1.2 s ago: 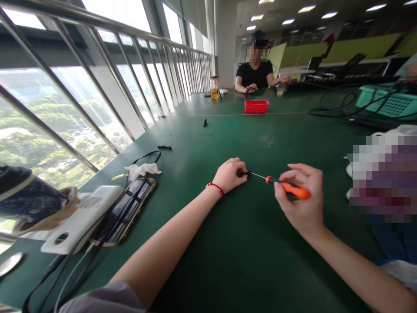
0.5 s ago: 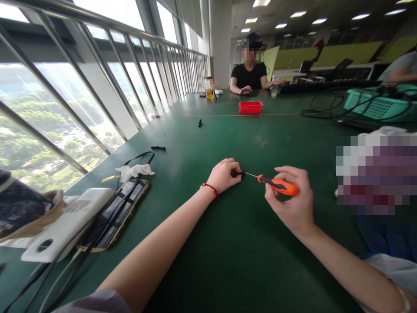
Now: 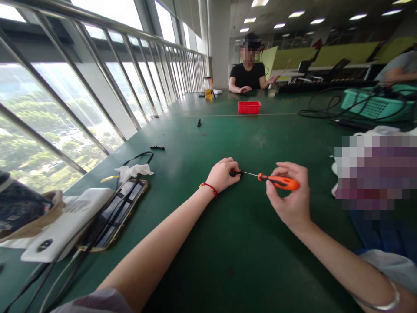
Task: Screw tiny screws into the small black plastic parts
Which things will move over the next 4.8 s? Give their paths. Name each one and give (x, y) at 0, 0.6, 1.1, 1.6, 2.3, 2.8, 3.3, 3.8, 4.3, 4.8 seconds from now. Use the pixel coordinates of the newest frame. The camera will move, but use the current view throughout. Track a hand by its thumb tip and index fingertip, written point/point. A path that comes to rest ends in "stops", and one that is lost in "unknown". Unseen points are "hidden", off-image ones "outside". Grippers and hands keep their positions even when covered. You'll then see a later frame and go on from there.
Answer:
orange and black screwdriver: (272, 180) (278, 178) (290, 212) (286, 215) (271, 175) (269, 171) (268, 176) (266, 181) (262, 167) (260, 168)
small black plastic part: (236, 173) (238, 182) (237, 202) (238, 202) (232, 178) (233, 169) (234, 171) (234, 170) (249, 173) (248, 173)
left hand: (239, 175)/(237, 176) (241, 187)/(241, 186) (241, 208)/(242, 207) (241, 207)/(242, 206) (235, 180)/(236, 180) (236, 171)/(236, 173) (236, 172)/(237, 173) (236, 172)/(237, 173) (248, 175)/(248, 175) (248, 175)/(249, 174)
right hand: (266, 183)/(277, 167) (270, 174)/(275, 181) (291, 210)/(298, 196) (283, 206)/(289, 197) (268, 173)/(275, 160) (268, 169)/(275, 158) (264, 177)/(272, 165) (261, 182)/(262, 170) (254, 176)/(253, 171) (254, 177)/(253, 174)

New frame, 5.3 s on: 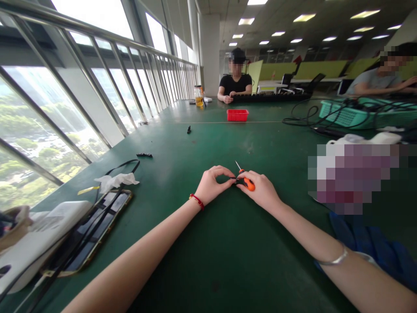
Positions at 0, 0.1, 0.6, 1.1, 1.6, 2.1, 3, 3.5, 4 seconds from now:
orange and black screwdriver: (245, 177) (246, 175) (246, 174) (254, 172) (250, 176) stops
small black plastic part: (236, 180) (236, 179) (235, 181) (232, 187) (160, 179) stops
left hand: (235, 180)/(235, 179) (235, 180)/(235, 179) (232, 184)/(234, 183) (234, 189)/(237, 189) (166, 180)/(166, 179) (161, 178)/(160, 178) (159, 177)/(155, 178) stops
right hand: (238, 185)/(238, 181) (238, 184)/(237, 178) (241, 182)/(239, 180) (248, 176)/(246, 176) (244, 180)/(242, 180) stops

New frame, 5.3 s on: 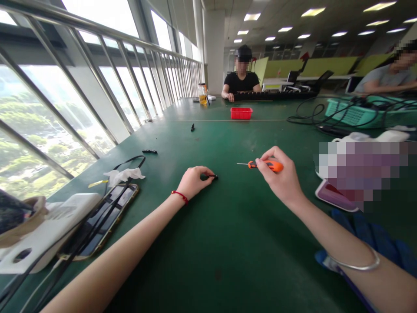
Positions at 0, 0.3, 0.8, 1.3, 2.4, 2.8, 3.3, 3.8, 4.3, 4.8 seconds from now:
orange and black screwdriver: (261, 164) (266, 146) (255, 155) (256, 155) (248, 156) (248, 156) (248, 159) (248, 156) (248, 158) (244, 155)
small black plastic part: (208, 177) (235, 176) (236, 175) (235, 176) (235, 176) (235, 176) (235, 176) (234, 175) (233, 176) (230, 174)
left hand: (212, 178)/(214, 177) (237, 179)/(240, 179) (239, 179)/(240, 178) (238, 180)/(238, 177) (238, 179)/(239, 178) (237, 179)/(239, 177) (237, 179)/(237, 177) (238, 178)/(237, 177) (236, 177)/(236, 176) (233, 176)/(233, 174)
right hand: (256, 160)/(264, 165) (262, 129)/(272, 144) (249, 143)/(258, 153) (249, 144)/(259, 154) (241, 146)/(247, 152) (241, 147)/(247, 151) (242, 150)/(245, 148) (242, 149)/(247, 148) (242, 147)/(248, 148) (238, 152)/(242, 144)

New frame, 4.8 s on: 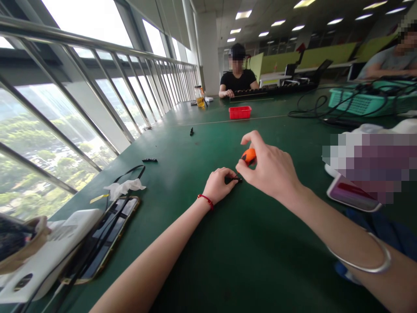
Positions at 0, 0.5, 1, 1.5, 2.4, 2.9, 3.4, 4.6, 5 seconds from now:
orange and black screwdriver: (245, 161) (246, 161) (246, 164) (247, 162) (247, 161) (247, 164) (254, 159) stops
right hand: (238, 159)/(242, 149) (238, 154)/(246, 150) (240, 157)/(244, 153) (239, 157)/(246, 154) (242, 157)/(245, 152) (238, 157)/(243, 156) (251, 150)/(255, 154) stops

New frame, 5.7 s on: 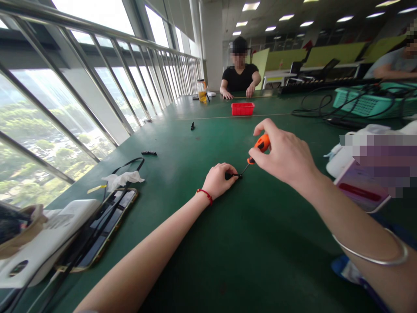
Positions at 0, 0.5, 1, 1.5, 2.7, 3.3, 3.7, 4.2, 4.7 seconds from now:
right hand: (253, 145)/(255, 140) (250, 143)/(258, 151) (254, 145)/(255, 142) (248, 145)/(255, 147) (254, 142)/(257, 140) (254, 140)/(258, 146) (254, 143)/(257, 145) (252, 144)/(256, 141) (252, 142)/(257, 146)

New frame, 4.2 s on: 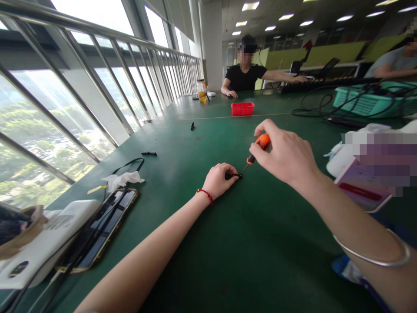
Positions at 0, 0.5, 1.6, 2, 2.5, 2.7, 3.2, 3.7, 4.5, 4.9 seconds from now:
orange and black screwdriver: (256, 153) (257, 156) (256, 155) (256, 153) (257, 156) (256, 153) (264, 147) (244, 168) (245, 170) (248, 169)
right hand: (252, 144)/(256, 141) (252, 142)/(257, 146) (251, 146)/(254, 142) (251, 145)/(255, 140) (250, 145)/(257, 148) (250, 148)/(255, 138) (260, 138)/(258, 148) (249, 172)/(242, 170) (245, 180)/(242, 177) (245, 180)/(243, 175)

